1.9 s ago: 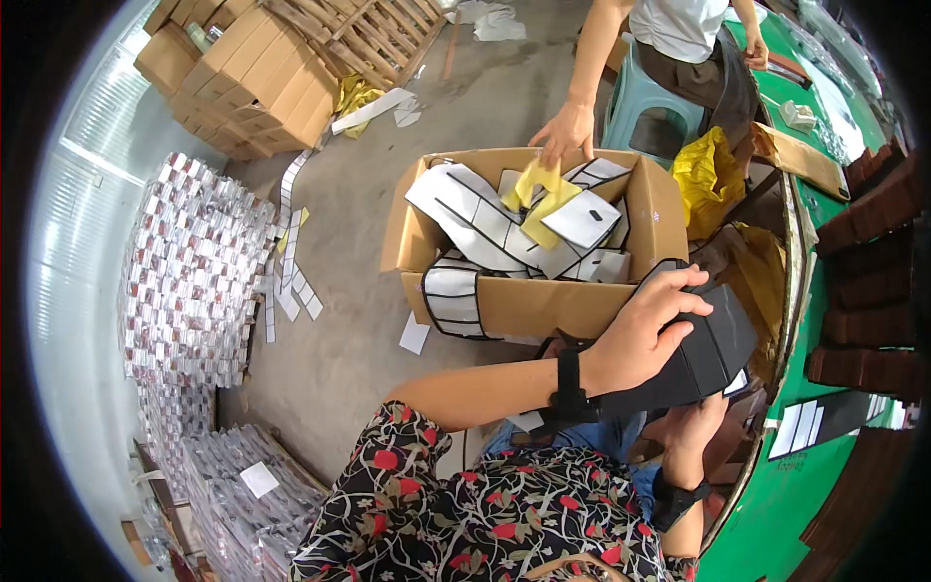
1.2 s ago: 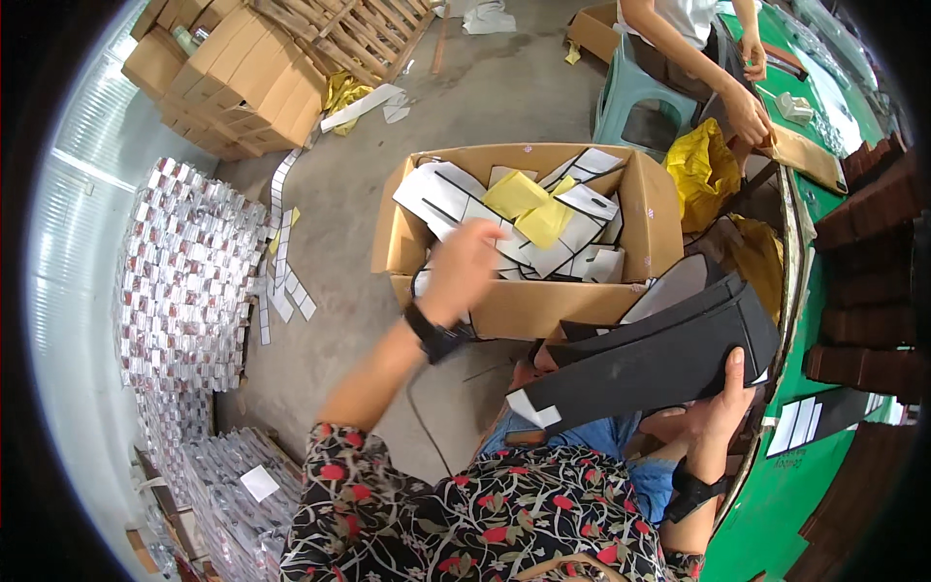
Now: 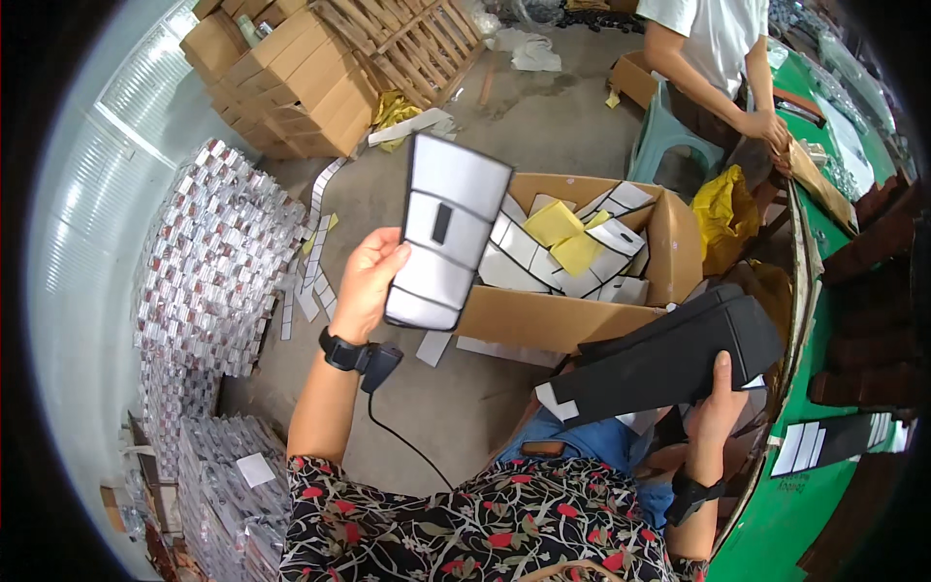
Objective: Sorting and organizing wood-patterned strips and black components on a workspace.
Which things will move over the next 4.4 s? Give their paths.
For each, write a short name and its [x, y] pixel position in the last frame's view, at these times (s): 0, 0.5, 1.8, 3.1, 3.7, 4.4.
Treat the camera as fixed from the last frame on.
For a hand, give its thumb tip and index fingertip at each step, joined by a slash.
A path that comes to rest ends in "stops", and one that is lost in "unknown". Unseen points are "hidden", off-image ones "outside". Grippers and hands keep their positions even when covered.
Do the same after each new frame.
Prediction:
stack of black adhesive strips: [666, 359] [690, 367] [740, 327] [718, 387] [723, 388] [726, 394]
white backing strip with black ladder grid: [444, 247] [702, 347] [698, 321] [680, 353] [691, 349] [697, 352]
small black rectangular sticker: [441, 223] [702, 284] [720, 407] hidden hidden hidden
left hand: [406, 247]/[410, 233] [639, 275]/[648, 270] [702, 414]/[721, 398] [573, 353]/[580, 342] [567, 361]/[573, 355] [558, 363]/[560, 356]
right hand: [726, 355]/[726, 341] [692, 350]/[697, 337] [707, 330]/[703, 338] [800, 350]/[794, 341] [808, 352]/[799, 343] [807, 357]/[798, 348]

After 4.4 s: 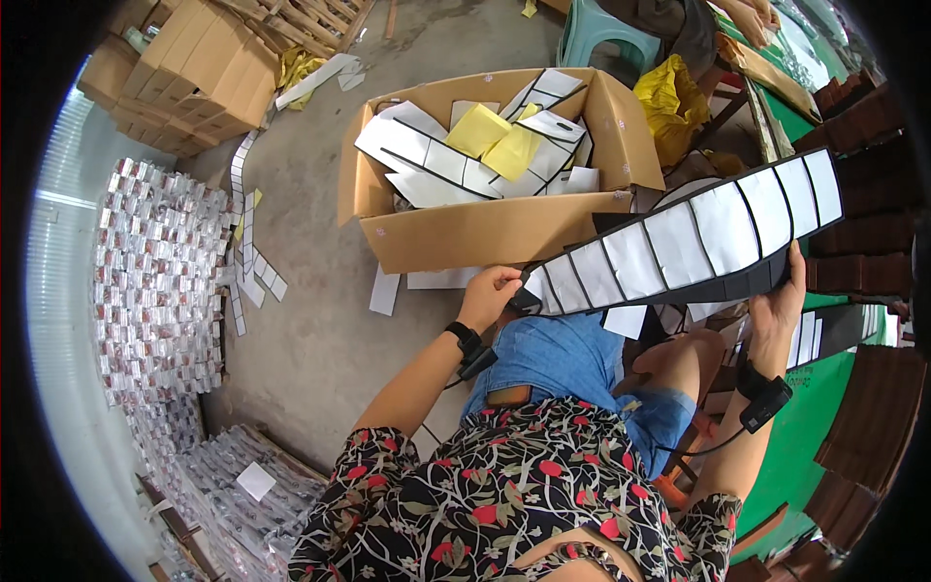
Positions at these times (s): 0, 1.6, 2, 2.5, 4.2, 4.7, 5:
stack of black adhesive strips: [710, 290] [711, 293] [710, 289] [683, 256] [699, 317] [706, 313] [706, 308]
white backing strip with black ladder grid: [678, 244] [681, 248] [679, 247] [647, 205] [673, 273] stops
small black rectangular sticker: hidden hidden hidden hidden [733, 379] [758, 366] [753, 353]
tangle of white and yellow backing scraps: [483, 147] [483, 147] [483, 147] [483, 147] [486, 156] [540, 150] [540, 146]
left hand: [516, 283]/[516, 275] [538, 263]/[538, 257] [523, 269]/[522, 266] [647, 310]/[655, 293] [428, 127]/[428, 145] [629, 168]/[630, 154] [441, 139]/[439, 131]
right hand: [793, 244]/[782, 235] [794, 248]/[781, 236] [792, 244]/[781, 233] [734, 214]/[726, 206] [759, 279]/[747, 272] [771, 268]/[754, 261] [763, 257]/[747, 252]

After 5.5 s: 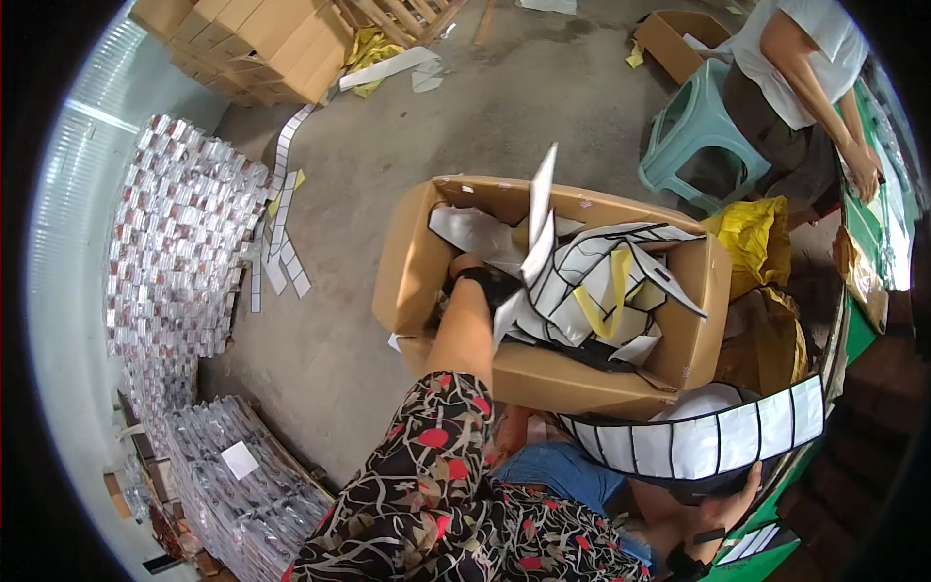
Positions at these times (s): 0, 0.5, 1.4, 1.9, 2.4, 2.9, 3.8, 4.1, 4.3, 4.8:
stack of black adhesive strips: [691, 486] [687, 484] [693, 475] [694, 482] [691, 471] [697, 455] [753, 449] hidden hidden hidden
white backing strip with black ladder grid: [694, 447] [692, 441] [689, 434] [689, 443] [686, 430] [701, 407] [654, 418] [682, 436] stops
small black rectangular sticker: [708, 535] [706, 534] [701, 530] [696, 536] [701, 521] [696, 507] [692, 519] [707, 533] stops
black paneled strip with white end: hidden hidden hidden hidden hidden [642, 332] [721, 418] [724, 446] [728, 441] [732, 443]
left hand: [484, 256]/[480, 258] [489, 244]/[483, 238] [508, 287]/[525, 258] [522, 262]/[496, 250] [453, 181]/[445, 202] [635, 449]/[689, 435] [619, 507]/[647, 508] [567, 331]/[604, 281] [142, 189]/[153, 179] outside
right hand: [761, 465]/[750, 447] [759, 462]/[750, 445] [754, 463]/[748, 441] [748, 473]/[743, 454] [751, 456]/[742, 438] [738, 433]/[738, 413] [724, 441]/[728, 423] [743, 464]/[744, 444] stops

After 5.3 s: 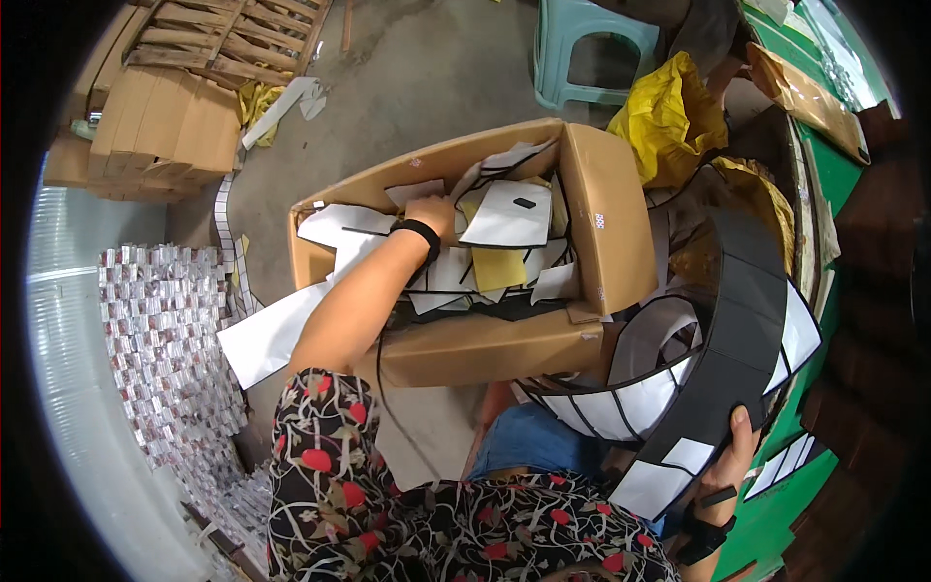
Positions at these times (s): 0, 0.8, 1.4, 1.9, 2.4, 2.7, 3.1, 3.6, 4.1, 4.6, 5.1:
white backing strip with black ladder grid: [647, 400] [638, 372] [633, 368] [630, 364] [603, 370] [584, 373] [624, 371] [634, 379] hidden hidden hidden
small black rectangular sticker: [716, 496] [722, 468] [712, 470] [711, 474] [705, 493] [697, 487] [710, 490] [705, 500] [692, 485] [698, 487] [712, 473]
black paneled strip with white end: [727, 371] [711, 355] [698, 360] [702, 362] [753, 275] [742, 257] [734, 274] [735, 310] hidden hidden hidden
black strip with short white end: hidden [424, 204] [480, 230] [402, 157] [715, 442] [723, 405] [702, 396] [700, 412] [695, 389] [657, 419] [627, 440]
white backing strip with loose black edging: hidden [533, 297] [533, 297] [533, 297] [533, 297] [533, 297] [533, 297] [481, 238] [688, 330] [666, 389] [691, 398]
tangle of white and yellow backing scraps: [473, 247] [441, 307] [441, 307] [441, 307] [441, 307] [441, 307] [441, 307] [441, 307] [441, 307] [441, 307] [460, 253]
left hand: [457, 229]/[440, 204] [374, 245]/[374, 236] [447, 248]/[440, 247] [370, 182]/[346, 161] [705, 420]/[701, 390] [701, 389]/[694, 362] [490, 196]/[457, 185] [396, 190]/[399, 189] [597, 423]/[598, 409] [649, 466]/[656, 451] [449, 259]/[436, 227]
right hand: [742, 407]/[740, 383] [734, 375]/[730, 350] [726, 377]/[723, 350] [726, 382]/[724, 350] [738, 416]/[742, 384] [758, 406]/[753, 364] [741, 403]/[756, 357] [737, 417]/[754, 376] [719, 389]/[728, 348] [707, 427]/[696, 361] [731, 389]/[728, 355]

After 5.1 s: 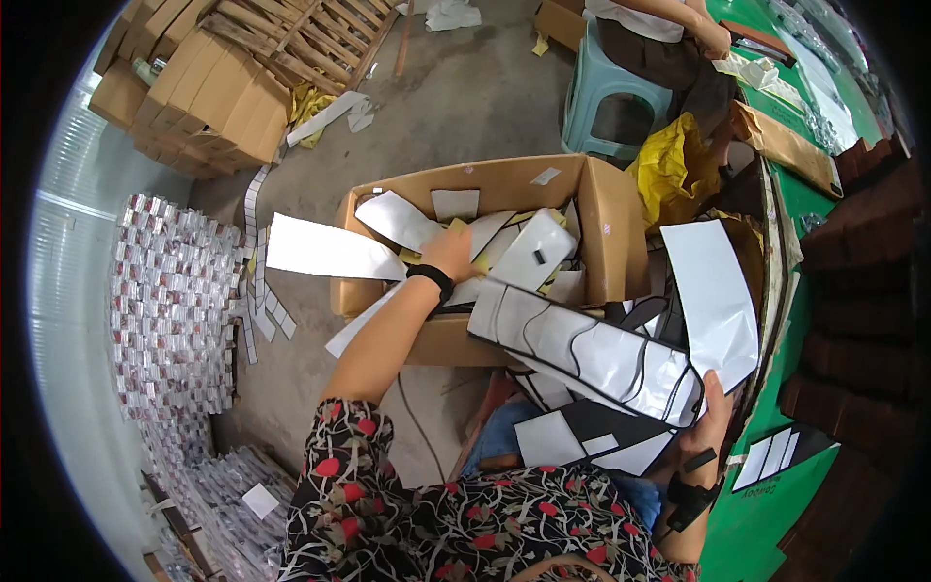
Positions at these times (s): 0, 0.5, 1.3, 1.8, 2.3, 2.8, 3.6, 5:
small black rectangular sticker: [698, 460] [706, 484] [700, 491] [699, 483] [698, 482] [695, 485] [694, 470] [700, 494]
black strip with short white end: [618, 426] hidden hidden [603, 448] [606, 451] [609, 444] [608, 433] hidden
white backing strip with loose black edging: [676, 381] [688, 420] [686, 433] [685, 417] [681, 419] [677, 423] [676, 392] [669, 320]
long half-black, half-white strip: hidden hidden hidden hidden hidden hidden [515, 97] [698, 374]
tangle of white and yellow backing scraps: [487, 255] [478, 257] [511, 252] [456, 250] [482, 251] stops
left hand: [476, 260]/[469, 232] [413, 222]/[406, 196] [515, 236]/[523, 229] [330, 212]/[337, 200] [463, 260]/[513, 197] [577, 249]/[566, 229] [418, 73]/[442, 50] [712, 253]/[713, 248]
right hand: [712, 374]/[709, 354] [720, 413]/[721, 387] [715, 419]/[718, 398] [712, 405]/[711, 387] [713, 407]/[711, 385] [708, 410]/[713, 387] [709, 386]/[712, 360] [708, 417]/[719, 376]

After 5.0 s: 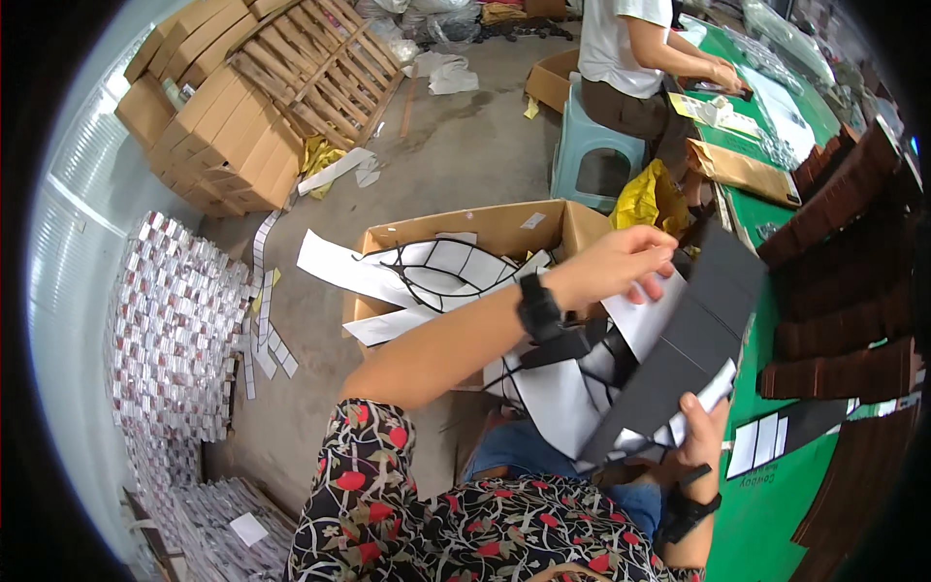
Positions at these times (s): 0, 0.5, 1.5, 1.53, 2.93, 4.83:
small black rectangular sticker: [694, 474] [705, 509] [710, 474] [710, 474] [709, 470] [707, 453]
white backing strip with loose black edging: [640, 320] [680, 374] [676, 343] [676, 343] [672, 343] [663, 317]
long half-black, half-white strip: [672, 364] [704, 444] [695, 420] [695, 419] [696, 407] [689, 386]
tangle of white and yellow backing scraps: [451, 276] [476, 280] [459, 289] [460, 292] [499, 324] [480, 299]
left hand: [664, 252]/[669, 252] [551, 321]/[538, 265] [390, 271]/[401, 254] [405, 282]/[420, 267] [499, 331]/[493, 316] [460, 300]/[448, 294]
right hand: [686, 397]/[694, 366] [708, 450]/[723, 418] [708, 408]/[717, 386] [708, 408]/[716, 387] [706, 404]/[711, 389] [699, 384]/[702, 371]

